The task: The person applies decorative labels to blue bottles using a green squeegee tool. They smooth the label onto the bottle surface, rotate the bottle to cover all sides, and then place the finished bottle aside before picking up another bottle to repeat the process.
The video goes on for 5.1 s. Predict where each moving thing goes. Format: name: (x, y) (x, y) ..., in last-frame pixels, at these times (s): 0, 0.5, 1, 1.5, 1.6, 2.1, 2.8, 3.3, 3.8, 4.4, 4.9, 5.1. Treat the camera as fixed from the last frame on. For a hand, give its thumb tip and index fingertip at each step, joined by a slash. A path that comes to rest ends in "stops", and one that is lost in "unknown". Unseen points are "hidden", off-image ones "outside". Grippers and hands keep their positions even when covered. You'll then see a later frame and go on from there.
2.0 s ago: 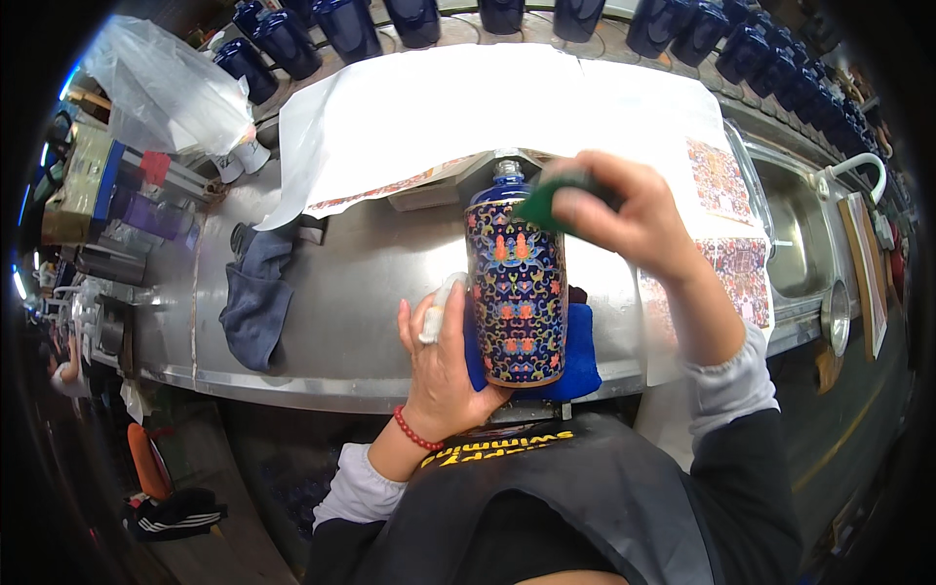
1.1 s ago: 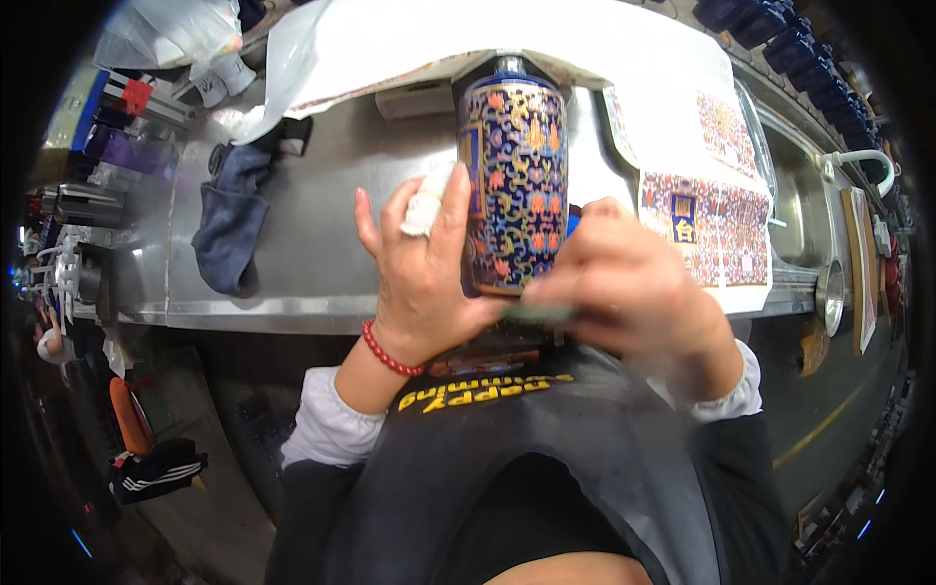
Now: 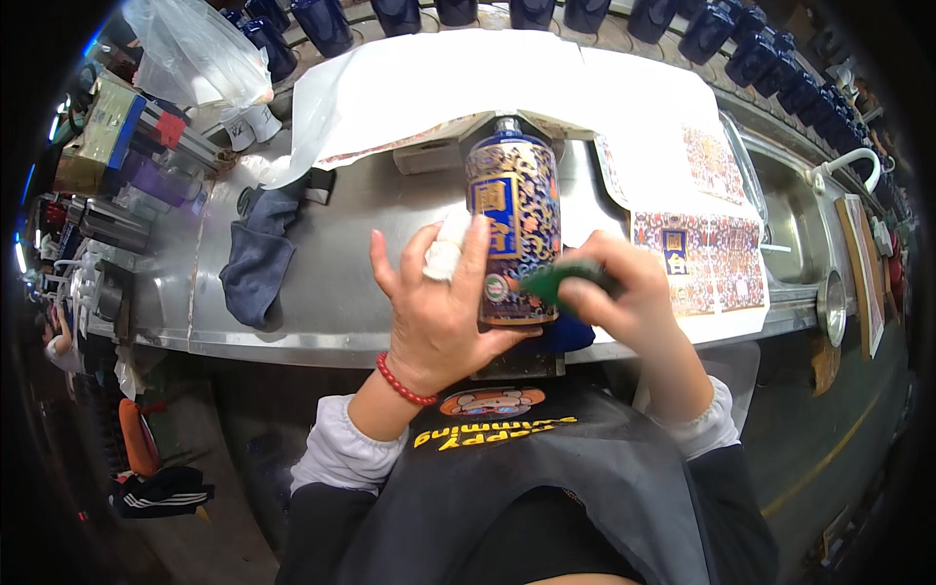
decorated blue bottle: (513, 227) (512, 220) (511, 222) (517, 223) (518, 220) (376, 333) (273, 431) (315, 431) hidden hidden hidden hidden
green squeegee: (560, 279) (577, 244) (603, 241) (600, 314) (617, 309) (644, 277) (399, 304) (442, 274) (473, 197) hidden hidden hidden
glossy blue bottle: hidden hidden hidden hidden hidden hidden hidden hidden hidden outside outside (500, 208)
left hand: (526, 326)/(472, 224) (526, 347)/(514, 251) (510, 342)/(530, 270) (496, 117)/(526, 134) (516, 122)/(536, 137) (215, 265)/(245, 233) (253, 431)/(247, 438) (309, 429)/(306, 438) (313, 423)/(307, 431) (256, 422)/(250, 419) (282, 256)/(278, 185) (477, 185)/(508, 114)
right hand: (569, 294)/(571, 276) (578, 238)/(578, 217) (598, 238)/(595, 217) (599, 333)/(598, 302) (618, 318)/(622, 291) (667, 277)/(654, 246) (402, 288)/(367, 278) (439, 252)/(404, 233) (482, 175)/(445, 170) outside outside outside/(528, 34)

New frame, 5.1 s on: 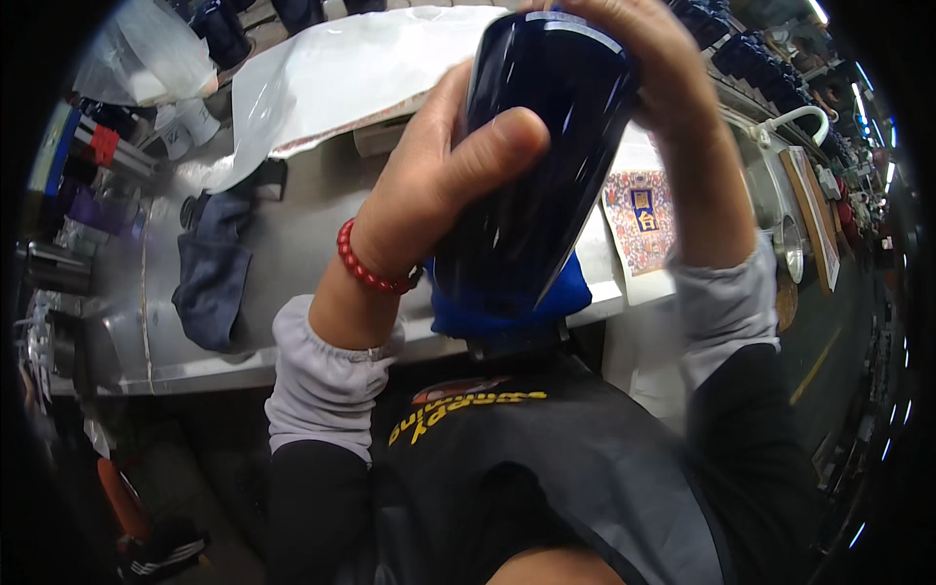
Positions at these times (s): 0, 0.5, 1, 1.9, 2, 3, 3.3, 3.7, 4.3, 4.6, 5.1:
glossy blue bottle: (534, 168) (500, 206) (505, 197) (505, 197) (505, 197) (505, 197) (505, 197) (503, 188) (495, 180) (504, 198) (502, 200)
ornate floral label with gold characters: (642, 216) (642, 216) (641, 216) (634, 214) (628, 208) (601, 136) (592, 121) (613, 103) (614, 106) (656, 111) (668, 120)
left hand: (514, 144)/(503, 80) (455, 149)/(501, 151) (508, 213)/(468, 151) (596, 177)/(573, 182) (588, 175)/(565, 179) (636, 201)/(629, 172) (543, 304)/(525, 193) (517, 262)/(434, 179) (493, 246)/(431, 182) (526, 295)/(462, 214) (523, 297)/(474, 208)
right hand: outside/(527, 2) (527, 106)/(490, 133) (653, 203)/(641, 185) (656, 191)/(643, 172) (654, 187)/(642, 169) (608, 110)/(614, 109) (595, 94)/(602, 91) (617, 62)/(625, 63) (638, 104)/(644, 106) (651, 80)/(655, 81) (682, 76)/(701, 82)

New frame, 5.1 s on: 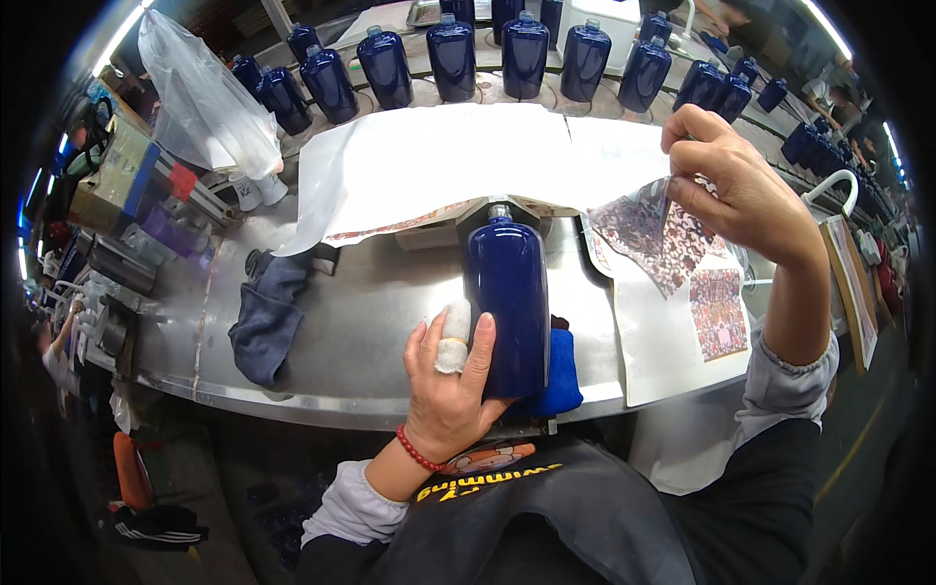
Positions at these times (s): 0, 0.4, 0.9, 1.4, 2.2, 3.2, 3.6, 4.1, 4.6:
glossy blue bottle: (506, 307) (508, 291) (510, 263) (510, 263) (501, 290) (506, 305) (506, 310) (507, 300) (507, 294)
ornate floral label with gold characters: (655, 234) (608, 316) (525, 351) (505, 311) stops
left hand: (520, 390)/(478, 314) (599, 323)/(561, 241) (472, 311)/(466, 305) (457, 246)/(469, 256) (506, 322)/(476, 248) (499, 373)/(470, 254) (502, 382)/(470, 255) (501, 363)/(464, 247) (506, 365)/(468, 244)
right hand: (674, 184)/(694, 188) (635, 260)/(659, 256) (558, 286)/(588, 279) (534, 241)/(547, 251) (530, 313)/(542, 250) (534, 365)/(535, 258) (535, 384)/(536, 258) (535, 371)/(540, 242) (532, 367)/(539, 239)

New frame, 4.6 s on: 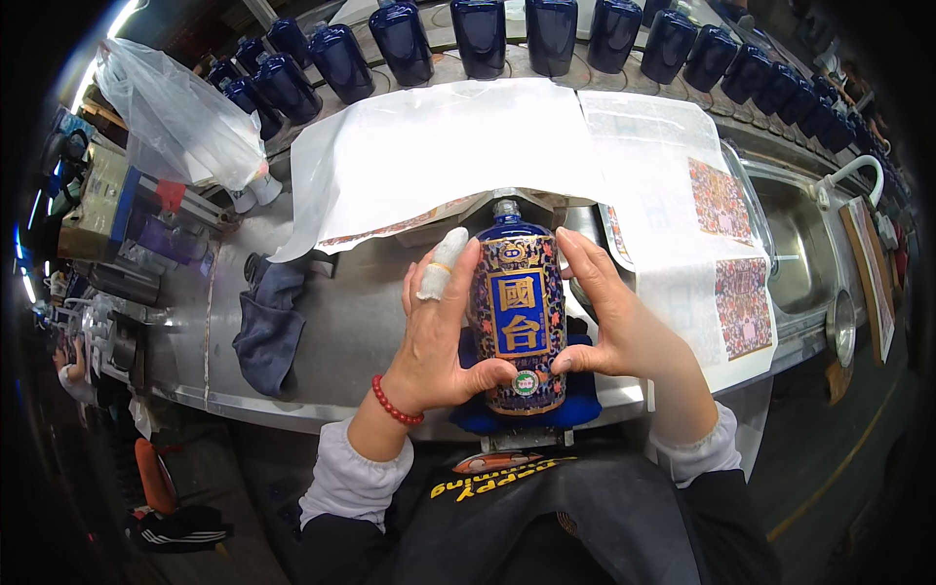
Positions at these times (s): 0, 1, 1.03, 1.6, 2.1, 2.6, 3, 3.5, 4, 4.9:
green squeegee: hidden hidden hidden hidden hidden (585, 287) (503, 369) (547, 343) (572, 444) (597, 385)
left hand: (519, 381)/(473, 246) (513, 400)/(484, 255) (513, 400)/(485, 256) (511, 403)/(483, 257) (515, 402)/(482, 253) (525, 373)/(469, 236) (514, 396)/(452, 257) (518, 435)/(456, 310) (526, 398)/(468, 317) (542, 450)/(493, 351)

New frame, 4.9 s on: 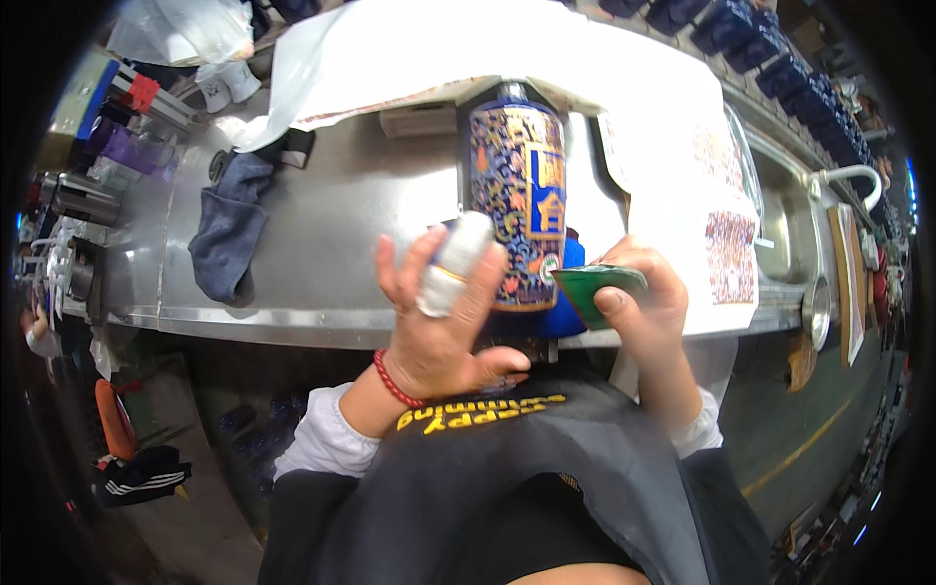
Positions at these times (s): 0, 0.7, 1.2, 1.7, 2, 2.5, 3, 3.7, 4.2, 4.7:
left hand: (529, 362)/(482, 241) (553, 280)/(470, 143) (541, 228)/(470, 119) (533, 218)/(463, 119) (529, 216)/(468, 120) (458, 129)/(470, 117) (480, 123)/(480, 128) stops
right hand: (583, 297)/(590, 282) (578, 274)/(584, 263) (576, 278)/(582, 263) unknown

